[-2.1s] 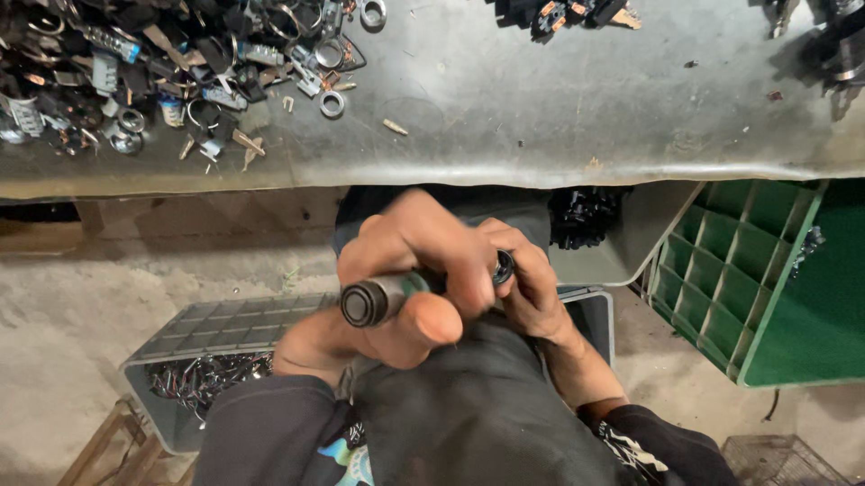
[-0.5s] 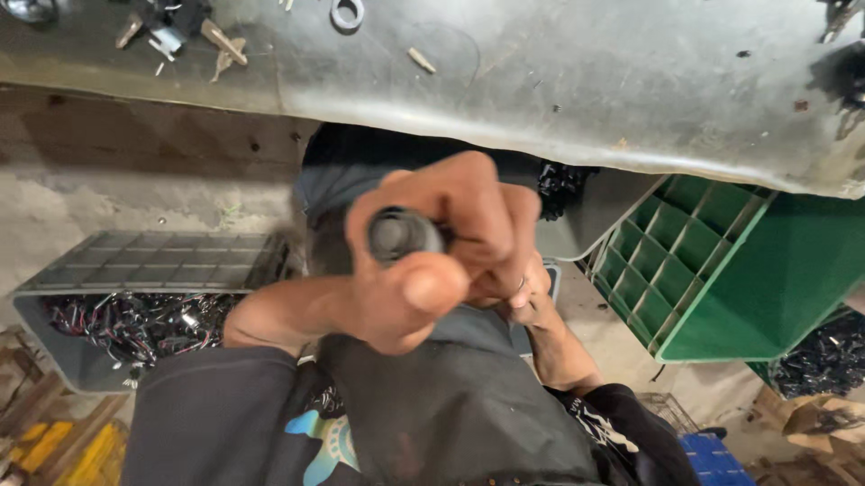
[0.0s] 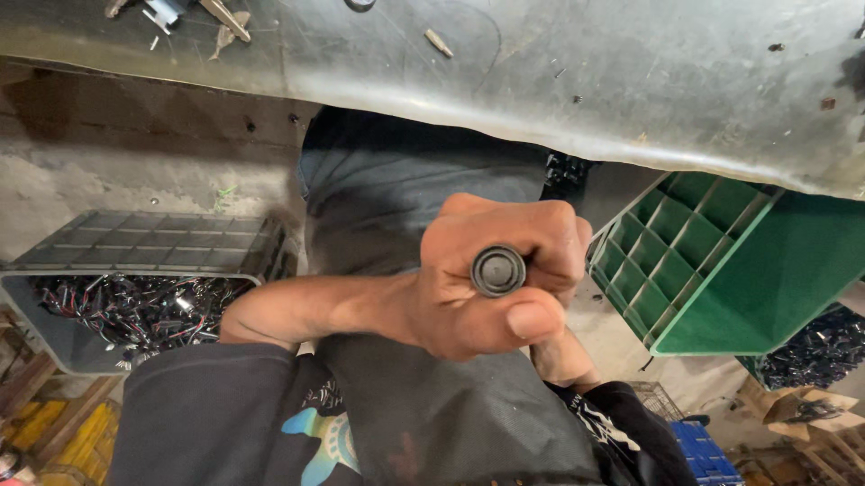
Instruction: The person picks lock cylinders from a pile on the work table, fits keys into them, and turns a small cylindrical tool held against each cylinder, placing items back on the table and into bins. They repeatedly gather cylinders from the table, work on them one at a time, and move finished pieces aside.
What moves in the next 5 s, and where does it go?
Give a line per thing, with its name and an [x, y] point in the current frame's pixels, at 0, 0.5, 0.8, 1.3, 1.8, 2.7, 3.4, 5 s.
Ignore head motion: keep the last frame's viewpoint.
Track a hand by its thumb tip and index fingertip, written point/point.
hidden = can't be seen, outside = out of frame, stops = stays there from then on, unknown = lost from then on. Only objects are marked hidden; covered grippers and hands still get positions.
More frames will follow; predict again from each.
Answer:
grey-handled screwdriver: [497, 271] [465, 324] [554, 224] [444, 249] [509, 238] [370, 331] [383, 219] hidden
black lock cylinder housing: hidden hidden hidden hidden hidden [498, 264] [608, 183] [600, 97]
left hand: [541, 319]/[540, 295] [512, 323]/[515, 300] [589, 241]/[530, 252] [485, 289]/[477, 281] [545, 262]/[511, 278] [543, 271]/[528, 278] [460, 176]/[458, 161] unknown
right hand: [602, 290]/[545, 303] [580, 307]/[533, 313] [461, 289]/[465, 287] [485, 292]/[482, 283] [484, 292]/[477, 277] [477, 298]/[460, 267] [639, 223]/[584, 166] [664, 97]/[585, 67]

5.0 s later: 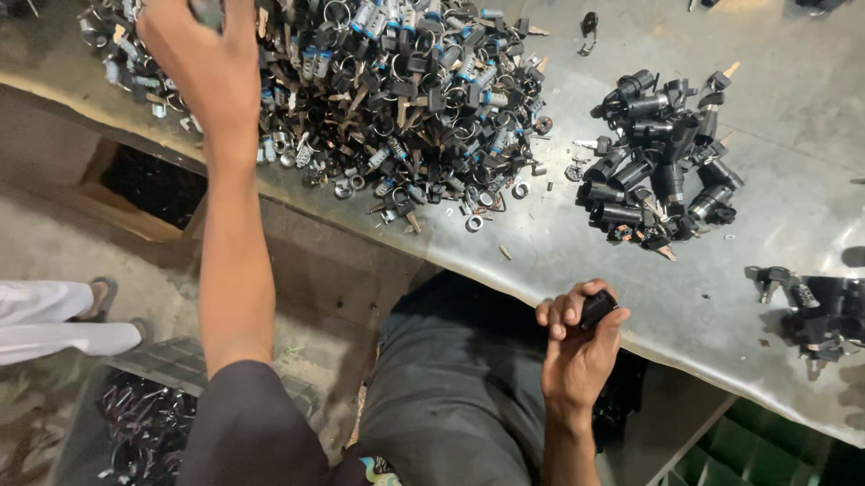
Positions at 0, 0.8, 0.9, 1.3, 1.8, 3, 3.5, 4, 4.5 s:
grey-handled screwdriver: [207, 11] [545, 344] [548, 324] [571, 277] [601, 217] [510, 261] stops
black lock cylinder housing: [595, 309] [599, 420] [618, 432] hidden hidden hidden hidden hidden hidden
black lock cylinder housing: [615, 213] [615, 213] [615, 213] [618, 219] [637, 212] [538, 255] [529, 262] stops
bunch of black-headed keys: [653, 239] [653, 239] [653, 239] [653, 239] [653, 239] [621, 263] [592, 202] [556, 202] [556, 202]
left hand: outside [576, 334]/[579, 325] [575, 318]/[578, 310] [594, 256]/[622, 228] [610, 233]/[617, 204] [532, 276]/[526, 244] stops
right hand: [631, 315]/[585, 293] [590, 423]/[597, 408] [608, 423]/[615, 412] [647, 405]/[667, 400] [613, 282]/[654, 261] [601, 285]/[613, 256] [578, 210]/[580, 183] [546, 181]/[564, 137] [550, 164]/[557, 143]

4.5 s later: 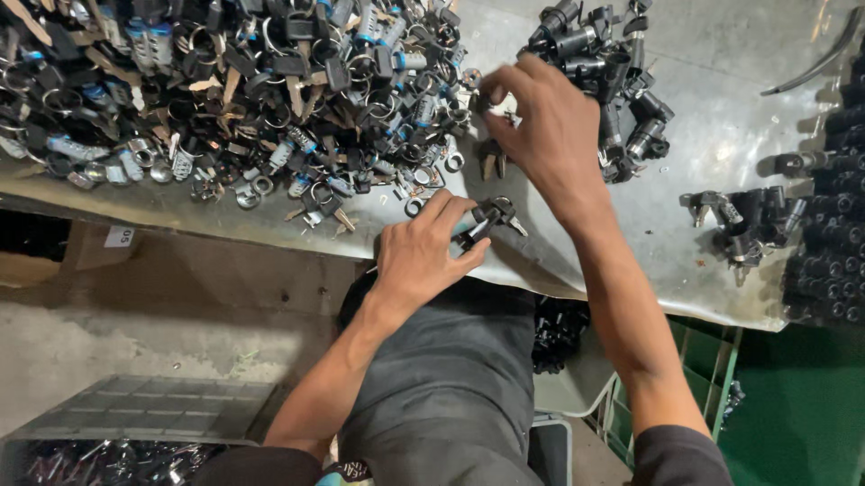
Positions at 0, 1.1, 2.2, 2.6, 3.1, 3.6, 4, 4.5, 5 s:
grey-handled screwdriver: [459, 227] [461, 226] [459, 225] [458, 227] [453, 228] [454, 230] [449, 222] [475, 259] [510, 308]
black lock cylinder housing: [476, 231] [477, 230] [481, 227] [482, 225] [481, 230] [479, 231] [476, 225] [531, 289] [552, 316]
bunch of black-headed keys: [491, 155] [491, 155] [491, 155] [491, 155] [505, 180] [694, 257] [691, 233] stops
left hand: [484, 244]/[470, 208] [484, 243]/[469, 207] [481, 240]/[470, 208] [480, 239]/[467, 210] [477, 242]/[468, 211] [480, 239]/[470, 210] [476, 235]/[464, 208] [550, 303]/[550, 265] [533, 317]/[545, 286]
right hand: [482, 120]/[485, 96] [452, 103]/[453, 52] [509, 168]/[505, 137] [513, 192]/[514, 139] [503, 198]/[507, 167] [670, 244]/[708, 234] [668, 255]/[716, 236] [522, 302]/[529, 247] [522, 319]/[541, 290]

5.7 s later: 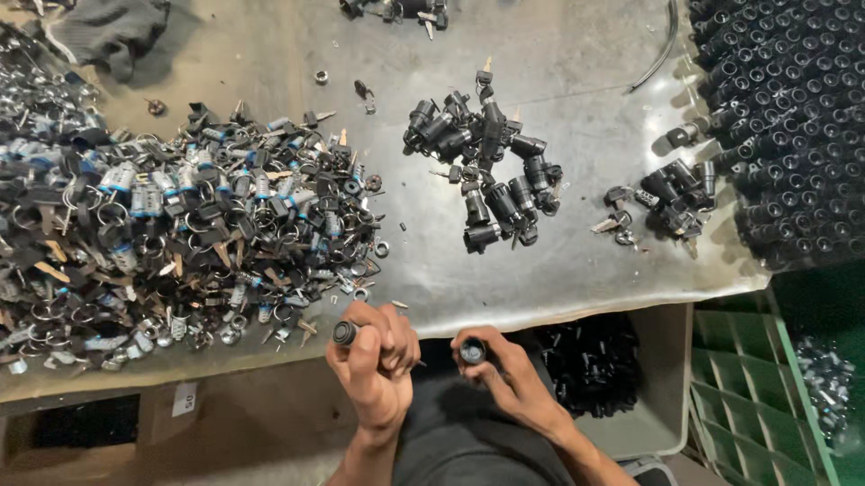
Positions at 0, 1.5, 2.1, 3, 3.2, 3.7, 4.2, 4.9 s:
grey-handled screwdriver: [354, 336] [278, 458] [362, 319] [392, 370] [370, 375] [359, 450] [384, 439] [404, 424]
black lock cylinder housing: [473, 352] [405, 442] [435, 356] [491, 378] [498, 377] [474, 422] [485, 442] [497, 441]
left hand: [371, 329]/[383, 343] [238, 465]/[299, 457] [339, 314]/[375, 328] [347, 364]/[401, 373] [317, 380]/[382, 384] outside/[383, 466] [354, 457]/[412, 458] [388, 442]/[446, 429]
right hand: [469, 359]/[458, 340] [399, 463]/[381, 423] [432, 372]/[423, 337] [483, 394]/[468, 357] [487, 387]/[475, 346] [473, 444]/[456, 399] [477, 451]/[465, 427] [480, 448]/[474, 436]

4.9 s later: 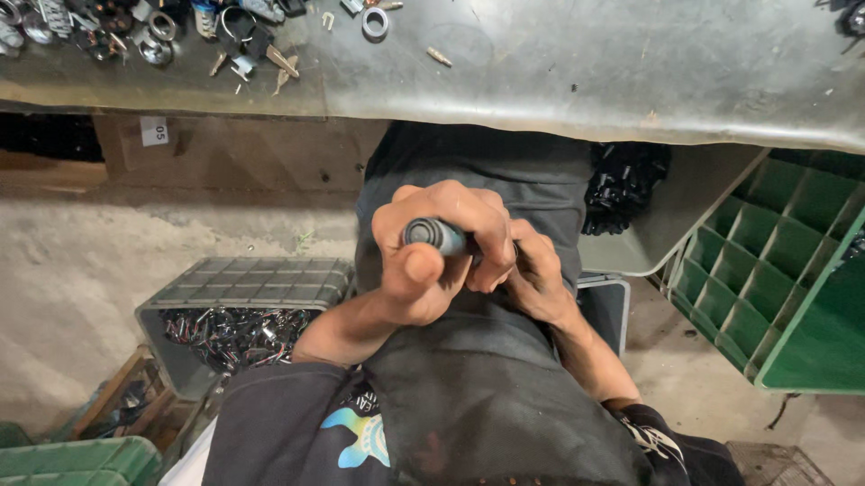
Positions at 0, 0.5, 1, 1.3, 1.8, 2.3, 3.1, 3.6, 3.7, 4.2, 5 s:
grey-handled screwdriver: [435, 238] [433, 250] [498, 218] [396, 252] [349, 258] [477, 211] [538, 215] [481, 177] [413, 144] outside [455, 44]
black lock cylinder housing: [514, 251] [512, 258] [516, 265] [519, 268] [542, 258] [662, 214] hidden hidden hidden hidden hidden
silver lock core with key: hidden hidden hidden hidden hidden [595, 241] [647, 258] [533, 159] [464, 112] hidden hidden
left hand: [415, 266]/[489, 252] [415, 283]/[473, 258] [507, 237]/[518, 240] [375, 292]/[449, 266] [349, 279]/[390, 256] [516, 215]/[494, 228] [574, 230]/[561, 212] [532, 170]/[528, 134] [475, 134]/[465, 99] outside [475, 51]/[467, 23]
right hand: [491, 254]/[488, 241] [488, 263]/[489, 250] [490, 278]/[484, 261] [518, 293]/[504, 254] [552, 283]/[525, 240] [674, 227]/[661, 181] [675, 253]/[684, 209] [577, 165]/[575, 65] [590, 117]/[593, 12] outside outside

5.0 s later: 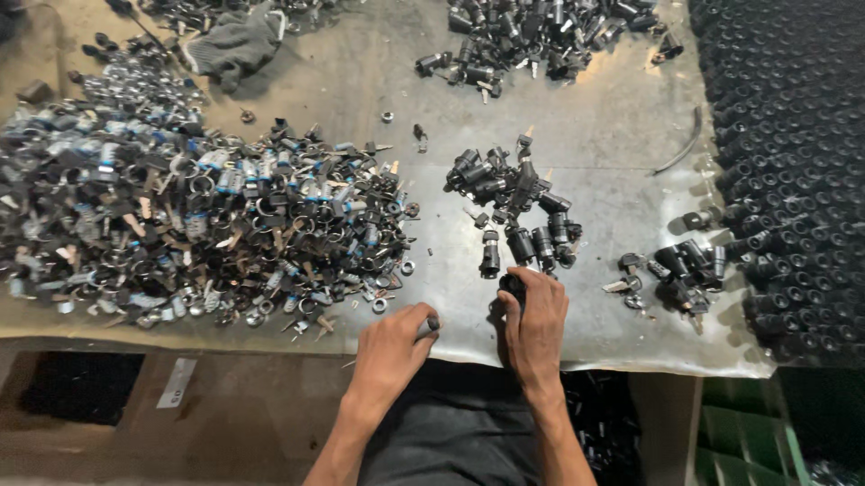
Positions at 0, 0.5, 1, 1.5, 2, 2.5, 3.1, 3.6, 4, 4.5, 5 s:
grey-handled screwdriver: [423, 328] [437, 321] [437, 320] [437, 319] [438, 320] [437, 319] [439, 319] [438, 318] [438, 321] [432, 333] [455, 404]
black lock cylinder with key: [512, 288] [525, 305] [510, 291] [514, 295] [519, 299] [542, 306] [535, 302] [529, 301] [521, 298] [523, 298] [536, 353]
left hand: [434, 332]/[429, 318] [442, 327]/[439, 314] [442, 327]/[438, 310] [442, 325]/[438, 311] [442, 327]/[438, 312] [445, 328]/[439, 312] [444, 326]/[440, 311] [444, 328]/[440, 310] [444, 329]/[441, 311] [437, 340]/[441, 321] [478, 402]/[475, 390]
right hand: [500, 293]/[513, 269] [504, 304]/[533, 278] [511, 306]/[505, 270] [510, 306]/[507, 274] [522, 311]/[513, 279] [526, 306]/[538, 285] [520, 301]/[529, 278] [517, 302]/[523, 278] [518, 303]/[517, 277] [513, 301]/[519, 277] [532, 363]/[526, 329]

